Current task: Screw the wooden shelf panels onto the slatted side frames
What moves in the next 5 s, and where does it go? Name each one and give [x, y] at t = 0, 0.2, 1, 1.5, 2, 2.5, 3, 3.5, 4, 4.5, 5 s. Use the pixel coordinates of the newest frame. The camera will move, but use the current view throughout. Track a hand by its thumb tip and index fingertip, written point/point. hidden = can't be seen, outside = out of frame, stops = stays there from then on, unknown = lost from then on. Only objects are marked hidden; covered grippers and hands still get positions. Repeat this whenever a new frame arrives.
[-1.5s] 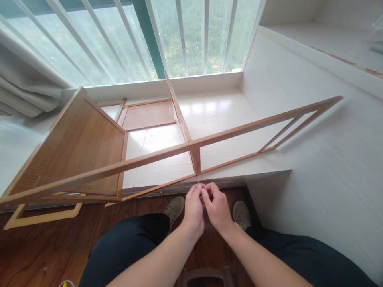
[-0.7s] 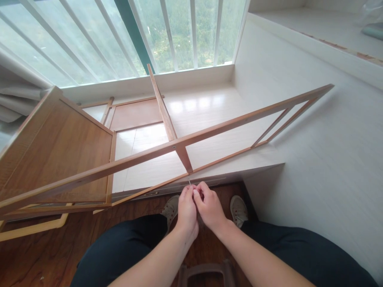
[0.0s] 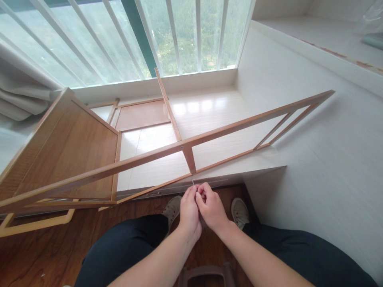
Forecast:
small silver screw: [193, 183] [193, 184] [193, 187] [184, 189] [193, 182] stops
left hand: [199, 187]/[199, 188] [199, 186]/[199, 188] [199, 191]/[199, 193] [194, 183]/[199, 189] [200, 176]/[208, 182] [201, 177]/[209, 182] [199, 180]/[208, 183] [199, 178]/[207, 182] [196, 179]/[205, 183] [199, 181]/[197, 189] [198, 180]/[198, 186]

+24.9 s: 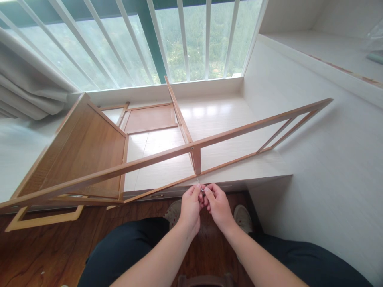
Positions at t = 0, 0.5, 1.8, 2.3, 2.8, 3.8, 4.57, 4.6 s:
left hand: [203, 182]/[205, 190] [204, 184]/[205, 190] [202, 182]/[204, 189] [203, 183]/[204, 187] [204, 184]/[203, 189] [201, 183]/[203, 190] [200, 189]/[202, 196] [200, 189]/[202, 196]
right hand: [205, 187]/[204, 195] [204, 191]/[202, 195] [203, 187]/[201, 195] [200, 193]/[198, 197] [203, 194]/[199, 192] [202, 187]/[202, 191] stops

